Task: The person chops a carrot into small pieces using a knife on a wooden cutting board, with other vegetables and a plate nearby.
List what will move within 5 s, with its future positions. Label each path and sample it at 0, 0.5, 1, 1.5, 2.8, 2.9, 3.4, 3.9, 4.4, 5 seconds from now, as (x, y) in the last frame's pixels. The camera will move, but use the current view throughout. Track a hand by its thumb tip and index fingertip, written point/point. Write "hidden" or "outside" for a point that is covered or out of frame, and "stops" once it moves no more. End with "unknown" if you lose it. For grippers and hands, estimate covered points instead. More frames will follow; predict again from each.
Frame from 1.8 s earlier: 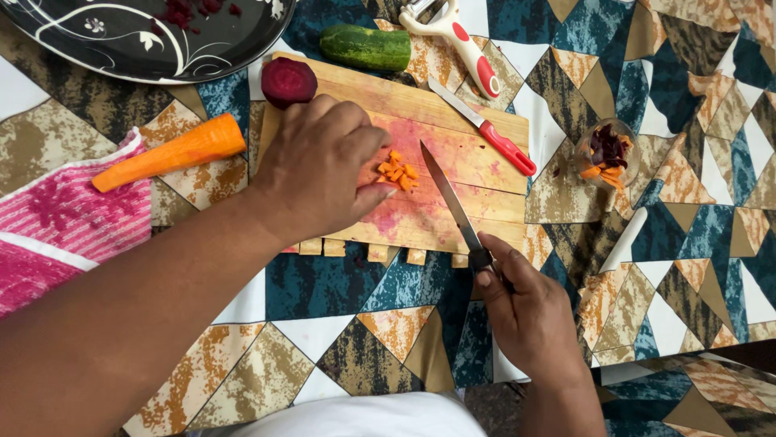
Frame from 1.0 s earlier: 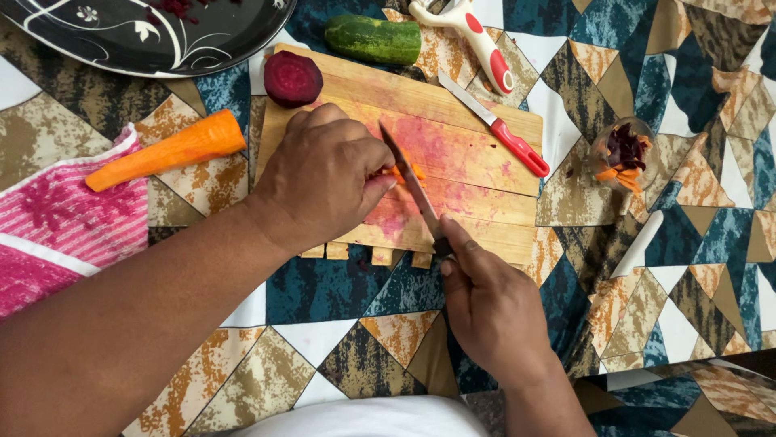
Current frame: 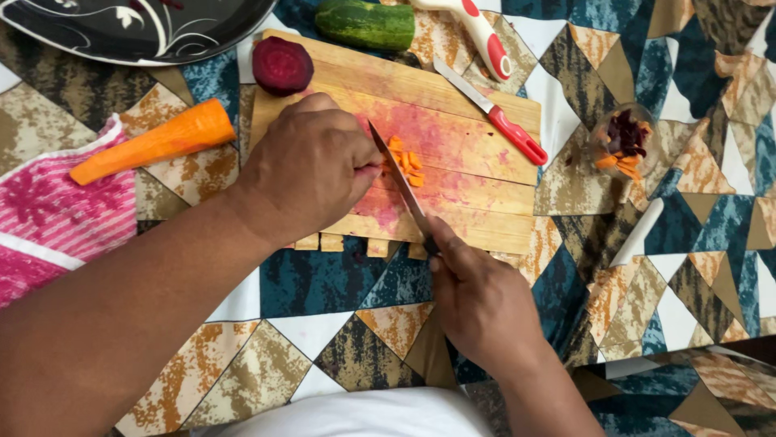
black-handled knife: (409, 198) (442, 210) (412, 197) (409, 200) (428, 200) (424, 193) (413, 192) (424, 200) (418, 205) (433, 196)
chopped carrot pieces: (401, 163) (394, 167) (404, 165) (404, 161) (379, 161) (383, 168) (382, 165) (381, 161) (387, 157) (390, 160)
left hand: (378, 176)/(368, 165) (375, 181)/(357, 166) (376, 179)/(364, 168) (374, 175)/(367, 164) (382, 188)/(377, 126) (384, 183)/(376, 143) (389, 199)/(377, 146) (380, 181)/(374, 135) (374, 175)/(371, 131) (371, 186)/(375, 123)
right hand: (434, 260)/(430, 212) (468, 274)/(468, 228) (441, 260)/(438, 215) (434, 258)/(429, 203) (452, 262)/(454, 213) (449, 258)/(450, 213) (438, 253)/(433, 205) (454, 265)/(451, 214) (449, 270)/(447, 223) (457, 251)/(454, 206)

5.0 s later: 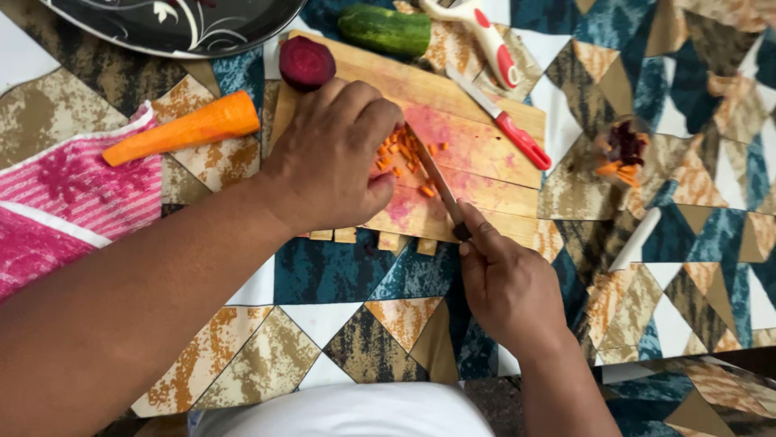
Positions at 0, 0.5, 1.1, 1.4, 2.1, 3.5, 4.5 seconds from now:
black-handled knife: (441, 189) (469, 188) (445, 182) (466, 194) (449, 196) (456, 175) (459, 185)
chopped carrot pieces: (401, 153) (401, 150) (400, 159) (393, 153) (393, 153) (405, 161) (405, 169)
left hand: (382, 179)/(388, 117) (406, 200)/(391, 97) (402, 196)/(398, 74) (381, 170)/(398, 75) (372, 164)/(399, 82) (399, 175)/(414, 88) (399, 212)/(409, 99)
right hand: (464, 243)/(462, 199) (489, 253)/(492, 210) (465, 241)/(469, 200) (488, 260)/(492, 220) (484, 248)/(479, 210) (500, 199)/(493, 182) (499, 211)/(493, 193)

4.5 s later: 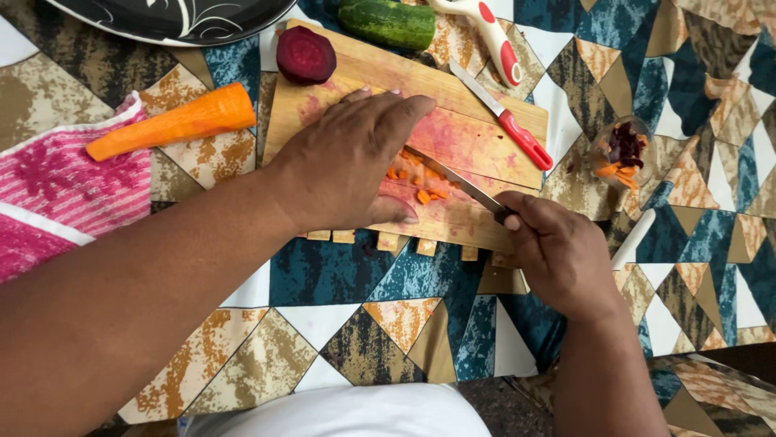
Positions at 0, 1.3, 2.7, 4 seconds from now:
black-handled knife: (467, 188) (468, 178) (507, 179) (449, 175)
left hand: (405, 214)/(422, 97) (409, 214)/(434, 89) (421, 237)/(451, 83) (372, 79)/(419, 57)
right hand: (507, 217)/(501, 197) (505, 201)/(499, 183) (539, 221)/(538, 203) (488, 202)/(483, 186)

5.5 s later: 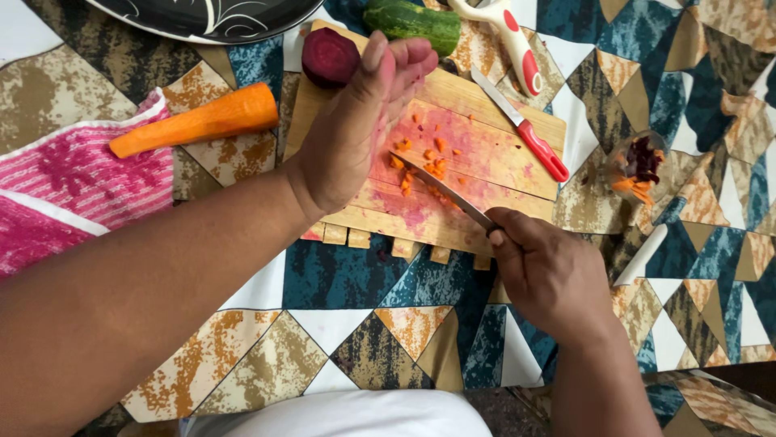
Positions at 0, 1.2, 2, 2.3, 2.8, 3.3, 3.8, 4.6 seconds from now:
black-handled knife: (456, 199) (475, 201) (467, 200) (462, 194) (492, 187) (473, 188) (488, 175) (460, 193)
left hand: (369, 57)/(428, 44) (394, 87)/(443, 60) (388, 72)/(442, 58) (388, 72)/(445, 60) (384, 73)/(441, 62) (387, 75)/(440, 62) (405, 97)/(448, 57) (364, 50)/(428, 35)
right hand: (494, 232)/(492, 216) (508, 235)/(508, 222) (503, 238)/(504, 224) (500, 229)/(499, 218) (525, 231)/(521, 216) (504, 227)/(503, 217) (515, 216)/(516, 203) (496, 236)/(494, 221)

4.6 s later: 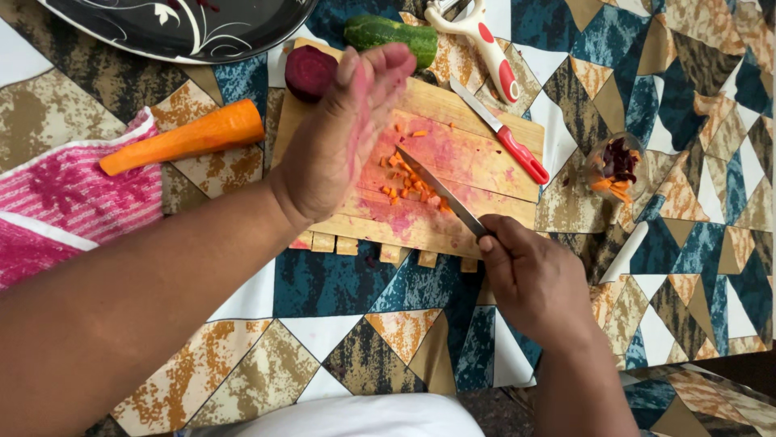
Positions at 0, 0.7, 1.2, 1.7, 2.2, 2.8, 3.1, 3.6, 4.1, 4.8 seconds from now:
black-handled knife: (449, 199) (435, 192) (461, 177) (480, 192) (465, 168) (465, 168) (461, 166) (483, 185) (481, 168) (497, 165)
left hand: (346, 67)/(410, 49) (361, 83)/(404, 55) (371, 82)/(415, 53) (371, 85)/(414, 60) (374, 87)/(419, 63) (374, 86)/(418, 62) (372, 87)/(417, 60) (376, 90)/(418, 63) stops
right hand: (485, 240)/(483, 226) (466, 228)/(467, 216) (487, 216)/(489, 204) (511, 232)/(513, 222) (494, 206)/(494, 197) (493, 207)/(494, 198) (489, 202)/(490, 196) (511, 224)/(509, 220) (507, 211)/(508, 203) (523, 204)/(526, 196)

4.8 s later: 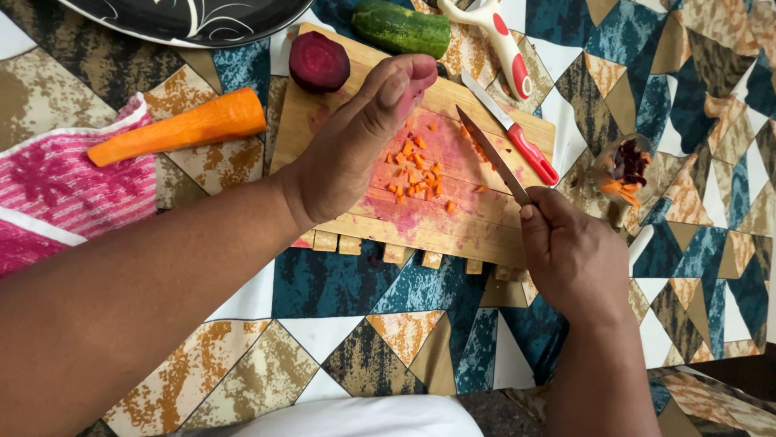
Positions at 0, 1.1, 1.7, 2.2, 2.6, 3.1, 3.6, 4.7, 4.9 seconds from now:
black-handled knife: (501, 166) (461, 186) (455, 191) (437, 210) (428, 210) (424, 209) (432, 215) (470, 208) (466, 212)
chopped carrot pieces: (417, 170) (416, 174) (411, 185) stops
left hand: (391, 89)/(432, 60) (403, 108)/(432, 79) (365, 64)/(410, 34) (390, 99)/(421, 71) (399, 116)/(424, 79) (398, 117)/(420, 81) (399, 122)/(423, 81) (397, 111)/(422, 76) (398, 109)/(423, 75)
right hand: (527, 207)/(529, 198) (485, 224)/(487, 222) (488, 236)/(490, 222) (454, 278)/(463, 217) (441, 270)/(442, 208) (437, 269)/(433, 200) (446, 278)/(444, 224) (480, 267)/(487, 217) (482, 277)/(484, 223)

